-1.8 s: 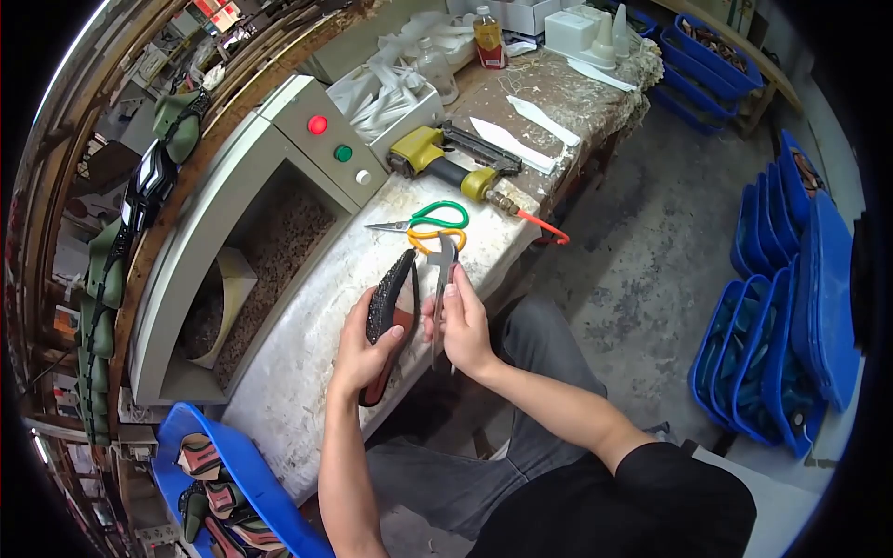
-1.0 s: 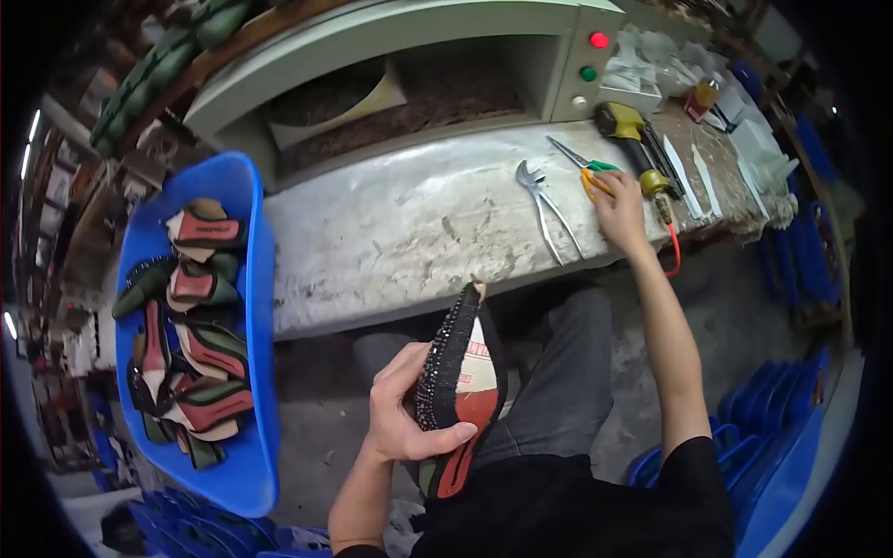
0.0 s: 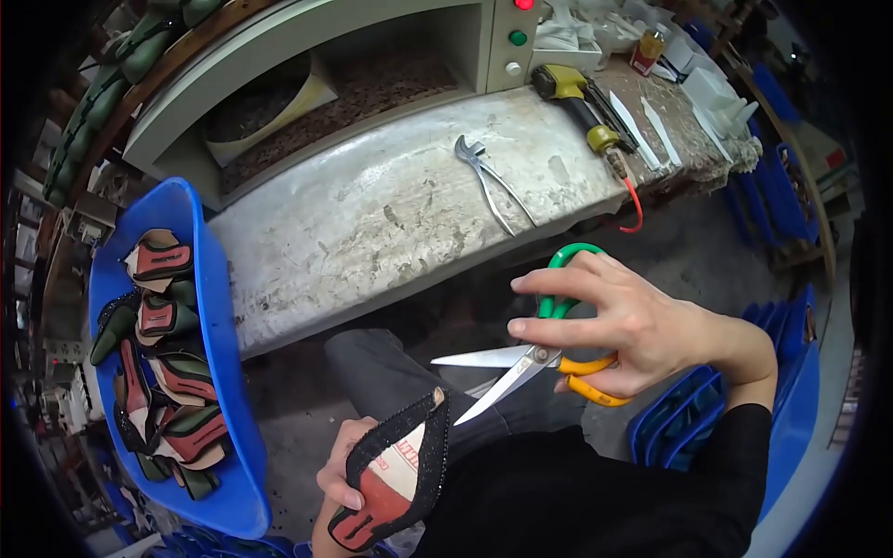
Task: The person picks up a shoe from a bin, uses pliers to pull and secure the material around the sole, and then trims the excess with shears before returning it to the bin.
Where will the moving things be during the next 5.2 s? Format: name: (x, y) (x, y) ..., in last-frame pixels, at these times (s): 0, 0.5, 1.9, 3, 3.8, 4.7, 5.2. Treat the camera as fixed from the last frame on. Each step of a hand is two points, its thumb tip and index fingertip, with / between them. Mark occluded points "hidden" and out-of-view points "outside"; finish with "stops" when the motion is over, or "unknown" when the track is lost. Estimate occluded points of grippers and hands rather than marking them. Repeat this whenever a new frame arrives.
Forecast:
black studded shoe on green last: (393, 472) (404, 500) (377, 414) (361, 402) (352, 363) (358, 336) (373, 262)
green and orange handled shears: (547, 354) (531, 406) (490, 383) (470, 371) (458, 357) (589, 391) (620, 293)
left hand: (355, 502)/(383, 466) (366, 520)/(399, 493) (393, 452)/(366, 373) (378, 427)/(349, 370) (372, 388)/(343, 339) (382, 366)/(341, 302) (382, 302)/(355, 238)
right hand: (571, 361)/(526, 324) (554, 403)/(511, 397) (511, 375)/(472, 362) (488, 368)/(449, 354) (452, 379)/(435, 348) (576, 403)/(570, 399) (605, 314)/(612, 272)

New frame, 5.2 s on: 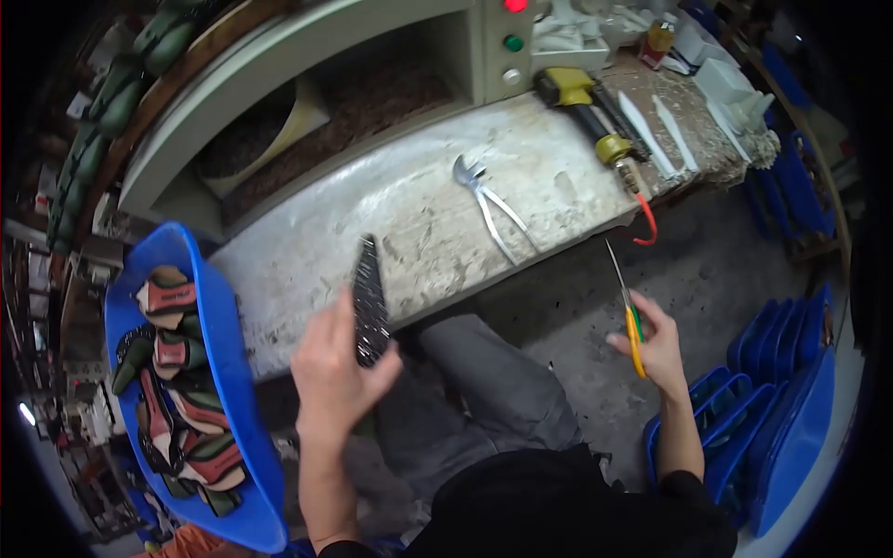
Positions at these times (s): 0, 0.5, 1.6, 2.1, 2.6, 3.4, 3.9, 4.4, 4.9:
black studded shoe on green last: (368, 307) (355, 258) outside outside outside stops
black studded shoe on green last: (133, 357) (133, 357) (133, 357) (133, 357) (133, 357) (133, 357) (123, 340) (121, 342) (81, 299)
green and orange handled shears: (631, 318) (542, 181) stops
left hand: (380, 346)/(347, 287) (359, 309)/(322, 273) outside outside (323, 280)/(335, 251) (111, 405)/(101, 398) (113, 374)/(102, 362) (108, 363)/(103, 354) (67, 368)/(59, 342)
right hand: (615, 341)/(624, 295) (544, 202)/(547, 176) (551, 199)/(553, 188) (542, 200)/(544, 188) (533, 181)/(535, 170) (539, 178)/(538, 166) (550, 181)/(547, 167) (550, 182)/(545, 169) (537, 188)/(536, 168)

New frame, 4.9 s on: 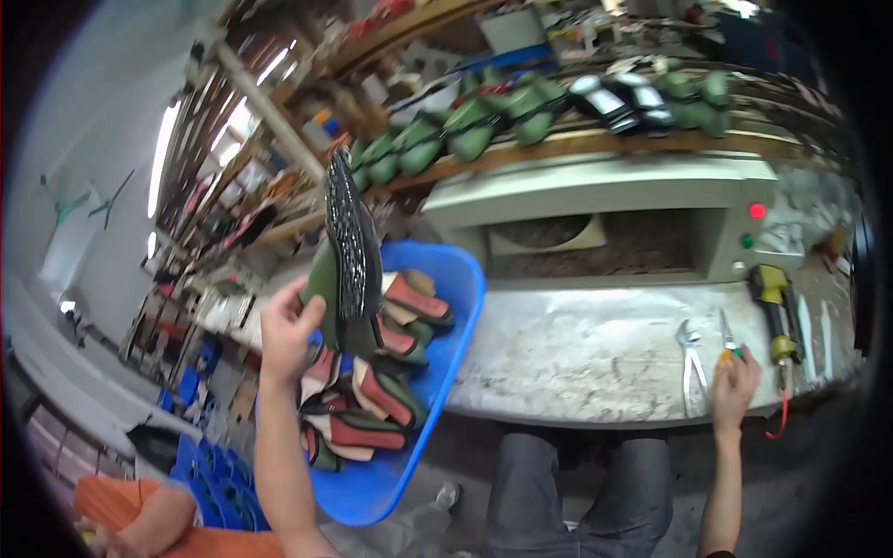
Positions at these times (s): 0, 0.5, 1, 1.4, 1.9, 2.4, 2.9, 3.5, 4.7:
black studded shoe on green last: (349, 265) (617, 394) (631, 453) (617, 481) (641, 402) (654, 409) (656, 412) (664, 409) (688, 387)
metal lasting pliers: (692, 364) (692, 364) (692, 364) (690, 369) (774, 372) (682, 453) (665, 445) (683, 466) (678, 430)
left hand: (319, 305)/(319, 281) (614, 443)/(620, 413) (649, 453)/(640, 419) (649, 488)/(647, 456) (635, 405)/(616, 377) (656, 419)/(681, 391) (655, 426)/(680, 399) (662, 424)/(673, 391) (655, 416)/(663, 384)
right hand: (727, 370)/(732, 354) (654, 497)/(688, 437) (679, 484)/(699, 445) (690, 383)/(700, 369) (779, 366)/(772, 349) (684, 468)/(681, 462) (673, 457)/(680, 448) (670, 466)/(682, 453) (673, 452)/(677, 444)

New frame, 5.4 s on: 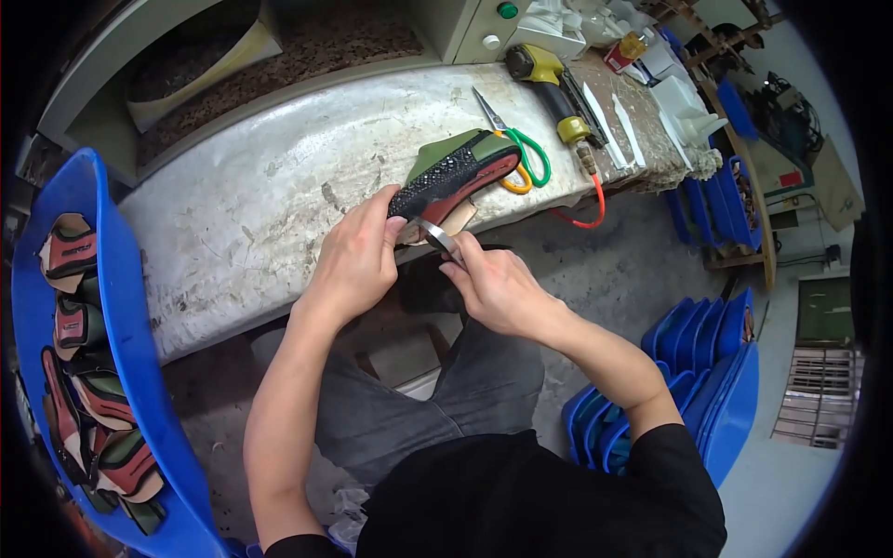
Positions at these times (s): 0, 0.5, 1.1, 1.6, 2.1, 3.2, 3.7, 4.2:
black studded shoe on green last: (446, 179) (448, 179) (457, 180) (457, 179) (457, 179) (437, 166) stops
metal lasting pliers: (444, 243) (461, 236) (465, 238) (456, 233) (464, 234) (420, 195) (450, 170) (433, 179)
left hand: (396, 229)/(390, 198) (400, 215)/(396, 185) (412, 209)/(402, 191) (415, 211)/(399, 194) (418, 212)/(397, 200) (401, 221)/(385, 187) (394, 211)/(380, 182) (393, 207)/(378, 180)
right hand: (452, 273)/(454, 257) (464, 265)/(468, 245) (467, 264)/(473, 247) (460, 260)/(466, 244) (464, 262)/(470, 250) (423, 222)/(427, 202) (439, 206)/(447, 194) (434, 203)/(437, 193)

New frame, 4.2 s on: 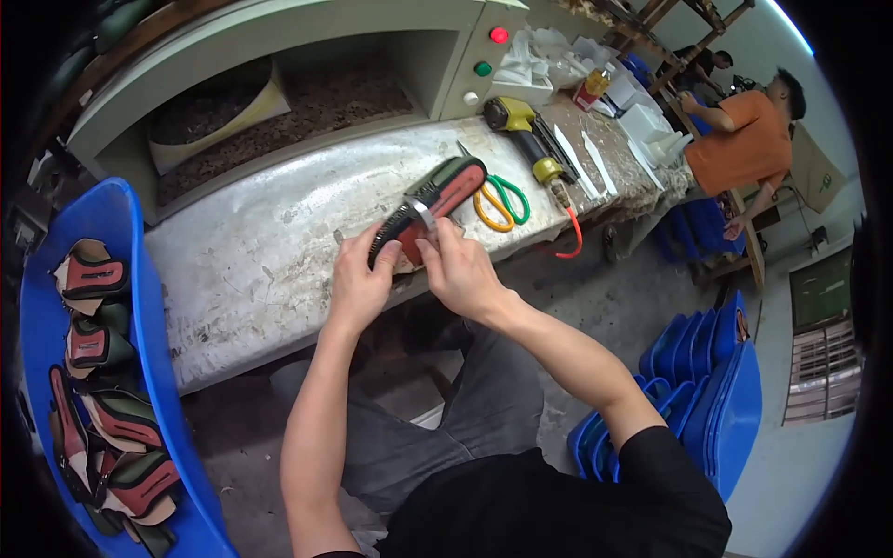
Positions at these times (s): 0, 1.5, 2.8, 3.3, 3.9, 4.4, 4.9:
black studded shoe on green last: (426, 212) (427, 225) (439, 280) (447, 328) (442, 348) (464, 364) (433, 249)
metal lasting pliers: (426, 223) (456, 292) (545, 241) (544, 335) (542, 322) (527, 314) (501, 350)
left hand: (394, 249)/(379, 227) (387, 278)/(385, 245) (361, 317)/(361, 290) (452, 324)/(432, 303) (483, 372)/(428, 309) (493, 392)/(456, 320) (431, 272)/(445, 215)
right hand: (428, 244)/(430, 235) (426, 298)/(431, 281) (529, 246)/(528, 233) (525, 334)/(529, 319) (521, 336)/(525, 311) (505, 337)/(512, 308) (486, 366)/(486, 347)

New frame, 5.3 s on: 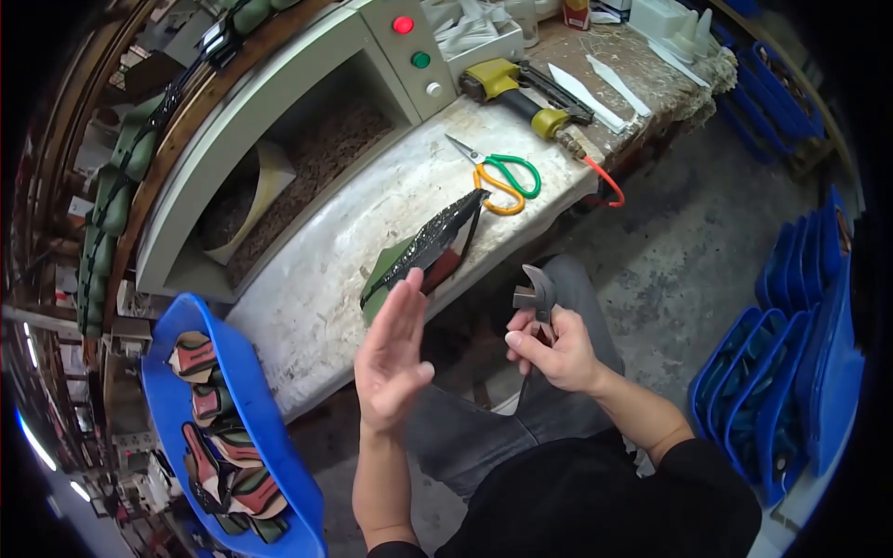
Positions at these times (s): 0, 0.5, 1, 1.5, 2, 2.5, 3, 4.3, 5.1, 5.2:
black studded shoe on green last: (423, 255) (423, 255) (423, 255) (423, 255) (430, 248) (428, 249) (424, 250) (428, 237) stops
metal lasting pliers: (539, 310) (480, 355) (480, 385) (520, 278) (508, 301) (451, 298) (442, 286) (452, 262) (447, 251) (444, 254)
left hand: (431, 374)/(402, 281) (459, 426)/(458, 315) (465, 408)/(443, 302) (464, 399)/(435, 314) (407, 289)/(405, 259) (394, 298)/(399, 266) (392, 298)/(393, 266) (403, 265)/(388, 229) (405, 262)/(388, 222) (413, 271)/(392, 226)
right hand: (508, 344)/(507, 328) (452, 376)/(450, 350) (463, 375)/(455, 363) (489, 323)/(493, 300) (494, 328)/(496, 317) (461, 322)/(461, 306) (461, 290)/(452, 279) (473, 267)/(467, 256) (444, 266)/(434, 250) (446, 274)/(439, 260)

